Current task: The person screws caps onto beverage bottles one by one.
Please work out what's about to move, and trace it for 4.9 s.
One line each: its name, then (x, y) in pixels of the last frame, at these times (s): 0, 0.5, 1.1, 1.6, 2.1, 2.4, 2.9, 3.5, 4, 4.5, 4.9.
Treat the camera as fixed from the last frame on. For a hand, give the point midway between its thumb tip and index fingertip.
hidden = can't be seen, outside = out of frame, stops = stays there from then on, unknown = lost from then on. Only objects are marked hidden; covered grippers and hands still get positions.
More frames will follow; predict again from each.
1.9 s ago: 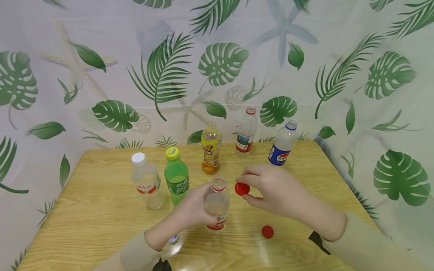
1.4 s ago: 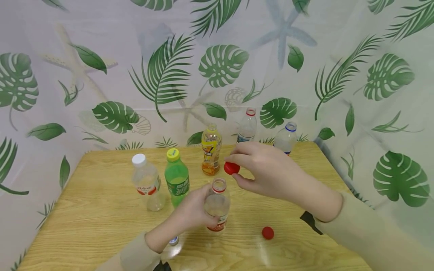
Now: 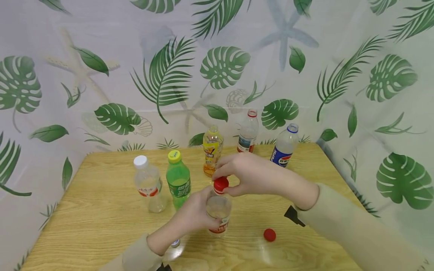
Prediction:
clear water bottle with red and white label: (219, 211) (219, 211) (219, 211) (220, 211) (220, 211) (219, 211) (220, 210) (220, 210) (220, 209) (218, 196) (217, 191)
red bottle cap: (221, 184) (221, 184) (218, 188) (218, 187) (218, 188) (221, 186) (221, 185) (222, 185) (220, 185) (220, 171) (218, 167)
left hand: (227, 203) (226, 204) (227, 202) (228, 204) (229, 202) (229, 201) (228, 205) (229, 204) (222, 198) (218, 186) (216, 182)
right hand: (227, 183) (229, 185) (224, 183) (229, 190) (227, 188) (226, 186) (229, 202) (229, 200) (228, 198) (226, 186) (224, 181)

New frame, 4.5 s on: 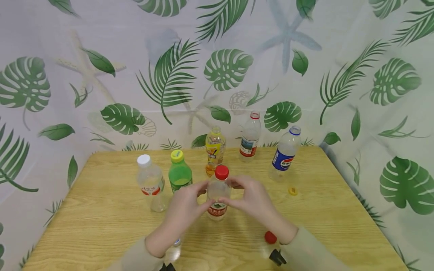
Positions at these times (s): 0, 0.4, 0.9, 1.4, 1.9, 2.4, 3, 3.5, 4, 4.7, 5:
clear water bottle with red and white label: (219, 196) (218, 191) (215, 186) (212, 185) stops
red bottle cap: (222, 172) (220, 167) (216, 161) (213, 158) stops
left hand: (219, 186) (218, 182) (216, 179) (215, 179) (215, 179) (214, 180) (214, 180) (214, 181) (211, 171) (215, 131) (219, 113)
right hand: (228, 187) (226, 182) (224, 176) (221, 174) (221, 173) (220, 174) (220, 173) (222, 174) (232, 171) (247, 169) (255, 167)

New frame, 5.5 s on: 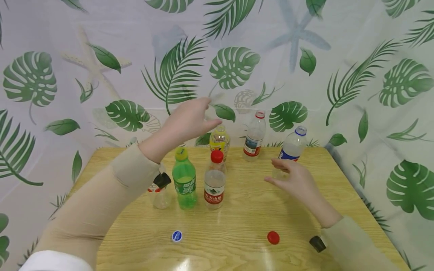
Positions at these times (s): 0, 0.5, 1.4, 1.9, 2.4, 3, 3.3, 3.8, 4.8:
bottle with yellow and orange label: (220, 142) (220, 142) (220, 142) (220, 142) (220, 142) (224, 144) (225, 144) (227, 144) (223, 132)
left hand: (223, 113) (230, 112) (229, 136) (229, 141) (230, 140) (227, 142) (227, 142) (228, 145) (230, 122)
right hand: (270, 166) (284, 170) (293, 180) (296, 183) (298, 185) (295, 187) stops

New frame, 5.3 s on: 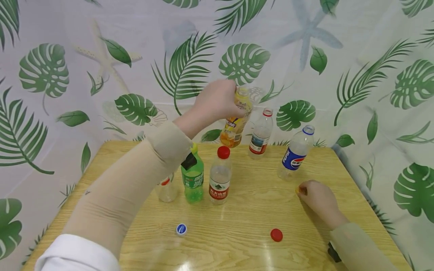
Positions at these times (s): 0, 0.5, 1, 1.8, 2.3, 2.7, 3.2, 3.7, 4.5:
bottle with yellow and orange label: (237, 118) (253, 124) (260, 151) (248, 186) (234, 203) (228, 212) (225, 212) stops
left hand: (242, 110) (257, 115) (265, 141) (256, 176) (242, 188) (236, 195) (232, 198) (238, 198) (238, 200)

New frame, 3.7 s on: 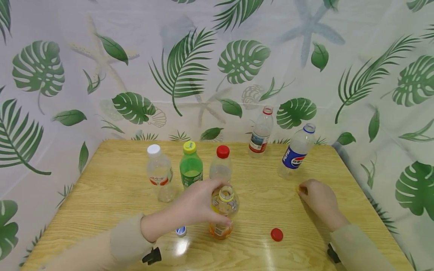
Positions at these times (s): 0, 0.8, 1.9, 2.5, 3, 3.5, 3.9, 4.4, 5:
orange-yellow bottle cap: (298, 190) (298, 189) (300, 190) (305, 184) (302, 171) (288, 156) (266, 149) (240, 164) (228, 187)
right hand: (299, 186) (299, 188) (300, 189) (303, 185) (300, 170) (289, 158) (271, 151) (248, 162) (235, 184)

